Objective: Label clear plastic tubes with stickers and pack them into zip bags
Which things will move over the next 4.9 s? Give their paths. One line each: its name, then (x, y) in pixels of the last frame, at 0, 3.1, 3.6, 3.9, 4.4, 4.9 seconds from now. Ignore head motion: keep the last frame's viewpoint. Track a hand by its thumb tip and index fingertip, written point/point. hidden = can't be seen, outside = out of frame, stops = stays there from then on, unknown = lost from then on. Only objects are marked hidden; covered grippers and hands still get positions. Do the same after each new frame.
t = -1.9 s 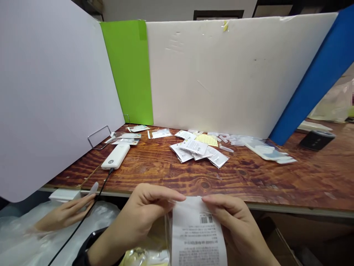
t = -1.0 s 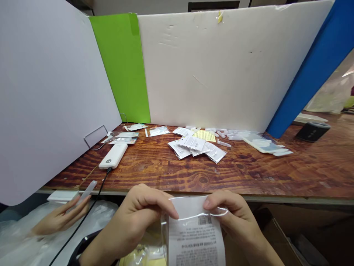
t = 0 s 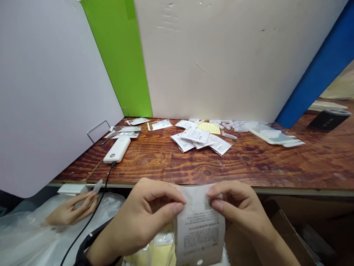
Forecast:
clear bag with white printed card: (200, 225) hidden hidden (183, 187) (181, 206) (213, 143)
left hand: (183, 203)/(189, 210) (183, 185)/(182, 169) (178, 180)/(183, 172) (183, 185)/(177, 178) (175, 173)/(176, 178) (178, 203)/(173, 215)

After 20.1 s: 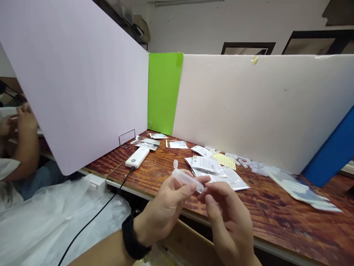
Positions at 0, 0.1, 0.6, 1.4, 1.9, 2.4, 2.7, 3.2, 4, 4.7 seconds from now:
clear plastic flip-cap tube: (188, 181) (189, 183) (200, 199) (191, 188) (197, 187) (192, 184) (193, 185) (194, 188) (199, 193) (199, 191)
left hand: (198, 182)/(199, 181) (200, 187)/(198, 180) (211, 208)/(215, 203) (202, 195)/(197, 180) (201, 189)/(202, 185) (196, 185)/(191, 194) (199, 187)/(196, 182) (201, 191)/(197, 181) (207, 200)/(202, 184) (208, 199)/(203, 181)
right hand: (210, 195)/(205, 189) (209, 195)/(204, 185) (217, 191)/(194, 176) (211, 196)/(210, 181) (205, 196)/(207, 189) (213, 198)/(222, 188) (210, 199)/(221, 184) (208, 202)/(216, 183) (210, 202)/(213, 188) (210, 202)/(213, 190)

